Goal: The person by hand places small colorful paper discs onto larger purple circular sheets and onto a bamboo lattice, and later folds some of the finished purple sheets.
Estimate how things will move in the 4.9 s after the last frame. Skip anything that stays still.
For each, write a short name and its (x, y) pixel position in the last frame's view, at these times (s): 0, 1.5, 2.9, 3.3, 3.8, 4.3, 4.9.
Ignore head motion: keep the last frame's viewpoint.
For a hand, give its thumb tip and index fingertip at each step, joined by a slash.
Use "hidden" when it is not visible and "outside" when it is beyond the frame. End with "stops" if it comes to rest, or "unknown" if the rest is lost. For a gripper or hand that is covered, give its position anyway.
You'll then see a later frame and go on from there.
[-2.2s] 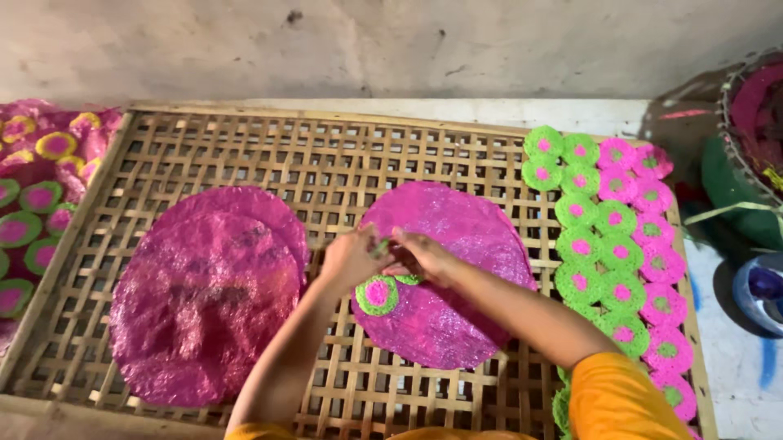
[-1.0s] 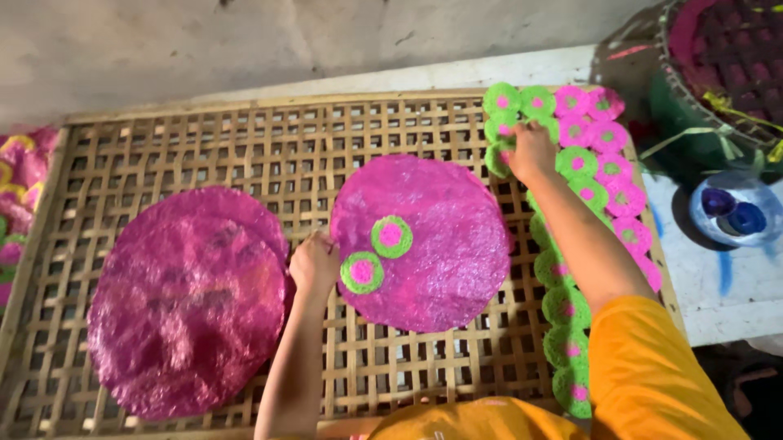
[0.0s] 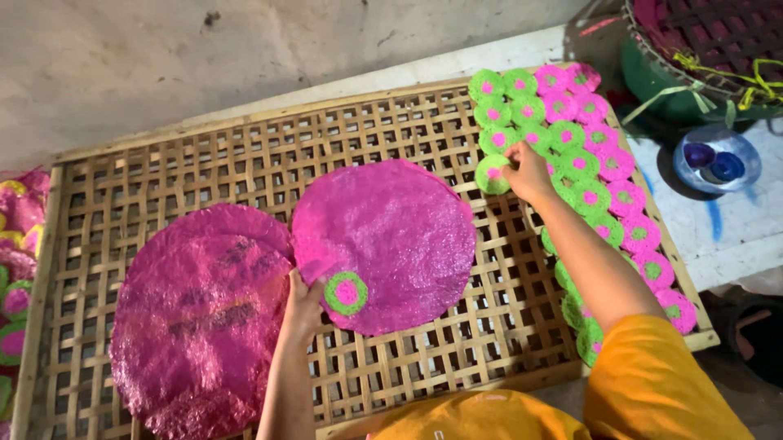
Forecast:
purple round sheet: (384, 247) (219, 297) (233, 311) (240, 293) (249, 289) (145, 355) (145, 355)
stack of purple round sheets: (202, 323) (202, 323) (221, 314) (236, 300) (248, 295) (148, 359) (148, 359)
green disc with pink center: (494, 175) (512, 145) stops
left hand: (319, 272)/(303, 260) (150, 352)/(109, 359) (135, 387)/(100, 382) (135, 353)/(109, 332) (156, 342)/(135, 313) outside outside
right hand: (500, 168)/(507, 156) (390, 239)/(389, 224) (277, 284)/(295, 268) (293, 281)/(298, 248) (285, 267)/(290, 242) (34, 301)/(29, 284) outside

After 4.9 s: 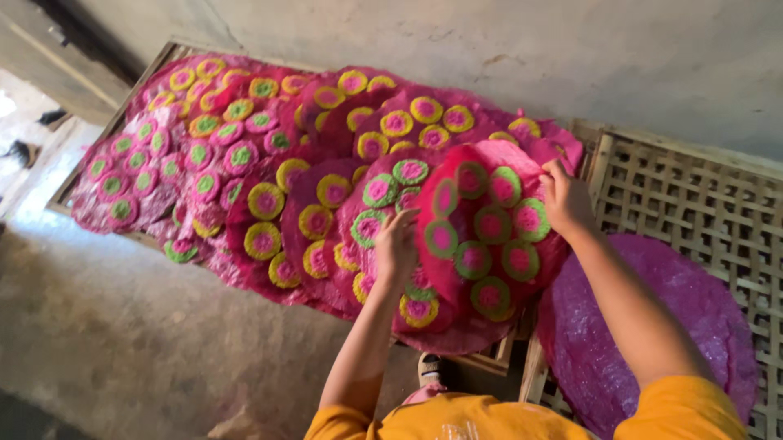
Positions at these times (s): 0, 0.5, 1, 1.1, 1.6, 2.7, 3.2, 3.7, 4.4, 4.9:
crimson round sheet: (489, 230) (405, 215) (422, 211) (433, 211) (734, 258) outside stops
purple round sheet: (385, 214) (402, 215) (421, 215) (428, 214) (564, 174) hidden hidden hidden hidden hidden
green disc with pink center: (530, 219) (456, 192) (470, 181) (481, 179) hidden outside outside outside outside outside
green disc with pink center: (504, 186) (427, 170) (438, 165) (445, 163) hidden outside outside outside outside outside
green disc with pink center: (519, 260) (455, 226) (468, 220) (478, 221) hidden outside outside outside outside outside
green disc with pink center: (470, 178) (389, 171) (398, 169) (406, 169) hidden outside stops
green disc with pink center: (492, 225) (422, 205) (433, 202) (442, 203) hidden outside stops
green disc with pink center: (445, 198) (364, 200) (372, 191) (384, 183) hidden outside stops
green disc with pink center: (440, 237) (376, 231) (385, 226) (398, 221) hidden outside stops
green disc with pink center: (472, 259) (413, 240) (424, 239) (433, 242) hidden outside stops
green disc with pink center: (489, 297) (438, 271) (454, 268) (464, 273) (742, 378) outside stops
left hand: (408, 227)/(415, 213) (345, 237)/(330, 228) (354, 209)/(352, 212) (371, 197)/(367, 201) outside outside outside outside outside outside
right hand: (540, 176)/(542, 170) (476, 186)/(484, 180) (494, 178)/(500, 172) (508, 177)/(514, 172) outside outside outside outside outside outside

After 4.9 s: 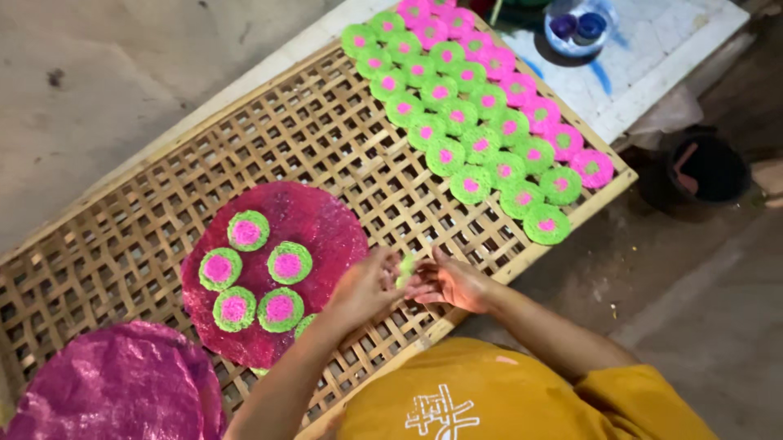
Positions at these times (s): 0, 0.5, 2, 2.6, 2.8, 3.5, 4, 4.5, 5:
crimson round sheet: (276, 274) (276, 274) (276, 274) (276, 274) (276, 274) (276, 274) (276, 274) (315, 257) (325, 263)
green disc with pink center: (406, 269) (487, 216) (506, 217) stops
green disc with pink center: (248, 230) (255, 230) (507, 250) (526, 246) stops
green disc with pink center: (289, 263) (289, 263) (301, 269) (390, 173) (376, 82) (350, 70) stops
green disc with pink center: (220, 268) (220, 268) (220, 268) (220, 268) (252, 257) (288, 206) (360, 92) stops
green disc with pink center: (234, 308) (234, 308) (234, 308) (234, 308) (234, 308) (234, 308) (264, 281) (303, 238) (379, 116)
green disc with pink center: (280, 309) (280, 309) (280, 309) (280, 309) (280, 309) (280, 309) (280, 309) (280, 309) (305, 291)
left hand: (407, 292)/(396, 265) (255, 237)/(237, 219) (296, 272)/(280, 253) (303, 245)/(270, 240) (271, 265)/(236, 258) (283, 191)/(253, 189) (266, 279)/(236, 270) (280, 234)/(277, 238) (304, 300)/(281, 292)
right hand: (432, 252)/(416, 262) (490, 211)/(492, 194) (511, 248)/(519, 222) (396, 166)/(394, 155) (375, 80)/(375, 62) (314, 135)/(308, 137) (364, 89)/(359, 76) (298, 237)/(290, 227) (379, 114)/(376, 96)

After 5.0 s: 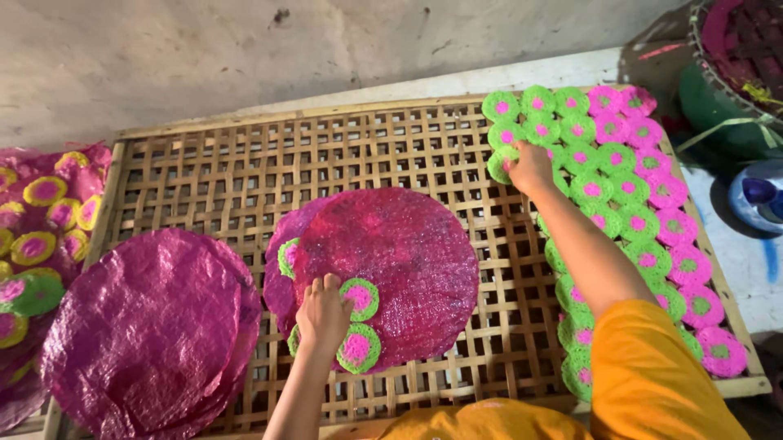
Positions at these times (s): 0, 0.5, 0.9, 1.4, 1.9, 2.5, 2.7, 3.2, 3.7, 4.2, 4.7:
crimson round sheet: (385, 279) (412, 261) (421, 256) (414, 266) (412, 262) (418, 263) (363, 240) (167, 338) (158, 351) stops
green disc with pink center: (357, 298) (406, 284) (503, 206) (510, 210) stops
green disc with pink center: (357, 347) (357, 347) (357, 347) (357, 347) (398, 333) (420, 348) (443, 305) (510, 234) (526, 233) stops
green disc with pink center: hidden hidden hidden hidden hidden hidden hidden (401, 252) (415, 249) (522, 254) (523, 260)
green disc with pink center: hidden hidden hidden hidden hidden (359, 269) (359, 269) (359, 269) (359, 269) (359, 269) (373, 253)
left hand: (351, 302)/(336, 285) (394, 274)/(387, 270) (369, 310)/(334, 277) (356, 311)/(336, 281) (350, 305)/(339, 297) (383, 309)/(382, 284) (341, 300)/(336, 278) (96, 393)/(80, 385) (238, 275)/(238, 266) (381, 227)/(374, 204) (384, 235)/(377, 218)
right hand: (505, 163)/(512, 144) (407, 283)/(402, 273) (511, 198)/(511, 187) (446, 273)/(443, 269) (405, 324)/(408, 309) (414, 332)/(410, 322) (457, 290)/(454, 285) (519, 224)/(527, 209) (412, 263)/(413, 254) (536, 243)/(533, 244) (523, 259)/(530, 240)

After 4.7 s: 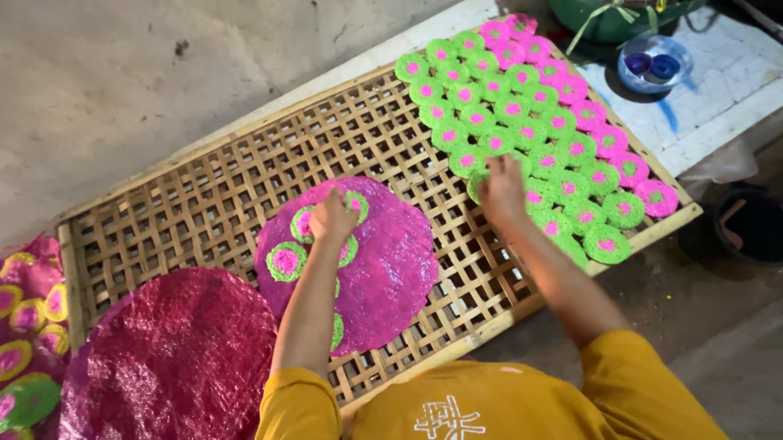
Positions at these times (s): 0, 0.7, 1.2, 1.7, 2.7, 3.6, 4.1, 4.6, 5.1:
purple round sheet: (347, 264) (347, 264) (355, 256) (366, 261) (361, 254) (361, 254) (376, 257) (355, 224) (363, 206)
green disc with pink center: (481, 187) (496, 181) stops
green disc with pink center: (354, 207) (502, 219) (514, 212) stops
green disc with pink center: (346, 249) (346, 249) (346, 249) (333, 254) (531, 241) (527, 246) (527, 246) hidden hidden
green disc with pink center: (305, 224) (305, 224) (305, 224) (314, 227) (423, 230) (529, 266) (543, 285) hidden hidden
green disc with pink center: (286, 260) (286, 260) (286, 260) (286, 260) (286, 260) (286, 260) (302, 252) (409, 93) (394, 80)
left hand: (355, 212)/(343, 200) (321, 233)/(313, 221) (312, 229)/(300, 213) (324, 219)/(316, 214) (416, 228)/(412, 221) (290, 263)/(262, 242) (290, 255)/(287, 250) (277, 233)/(266, 223) (293, 226)/(283, 217)
right hand: (481, 186)/(480, 167) (504, 216)/(508, 198) (379, 247)/(374, 235) (342, 259)/(341, 246) (534, 236)/(542, 222) (528, 259)/(535, 235) (312, 257)/(315, 240) (407, 98)/(412, 88) (400, 76)/(397, 56)

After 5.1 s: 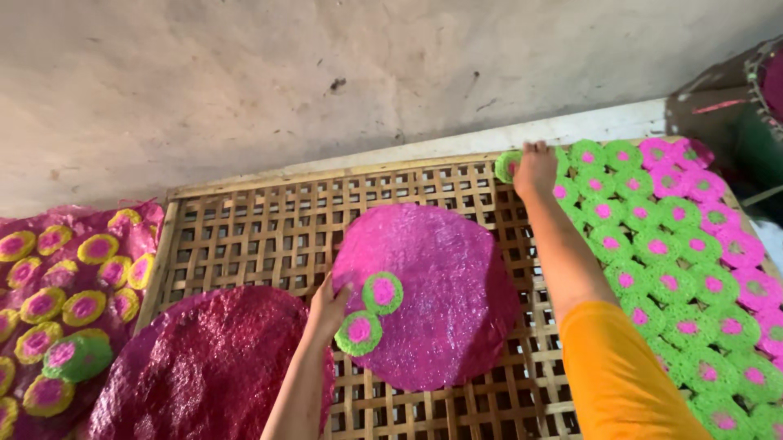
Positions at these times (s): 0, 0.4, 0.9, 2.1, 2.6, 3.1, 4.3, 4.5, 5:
stack of purple round sheets: (206, 373) (206, 373) (206, 373) (206, 373) (206, 373) (209, 410) (149, 423) stops
crimson round sheet: (210, 369) (210, 369) (210, 369) (210, 369) (210, 369) outside hidden hidden hidden
purple round sheet: (425, 296) (443, 245) (394, 256) (336, 297) (210, 378) (202, 398) (156, 414) stops
pink sheet with yellow discs: (51, 336) (51, 336) (51, 336) (51, 336) (51, 336) (51, 336) (53, 354) (43, 346) (33, 349)
green disc with pink center: (382, 292) (423, 241) (515, 199) (511, 204) (511, 204) (511, 204) hidden hidden hidden
green disc with pink center: (358, 331) (358, 331) (358, 331) (512, 230) (503, 248) (503, 248) hidden hidden hidden
left hand: (350, 285)/(345, 267) (383, 245)/(384, 232) (334, 299)/(328, 295) (257, 323)/(258, 305) (139, 412)/(116, 403) (163, 415)/(124, 400) outside outside outside
right hand: (519, 164)/(523, 143) (418, 247)/(421, 246) (525, 196)/(529, 184) (522, 228)/(528, 206) (406, 272)/(405, 256) (306, 350)/(307, 334) (135, 313)/(150, 294) (137, 299)/(145, 291) (118, 294)/(131, 286)

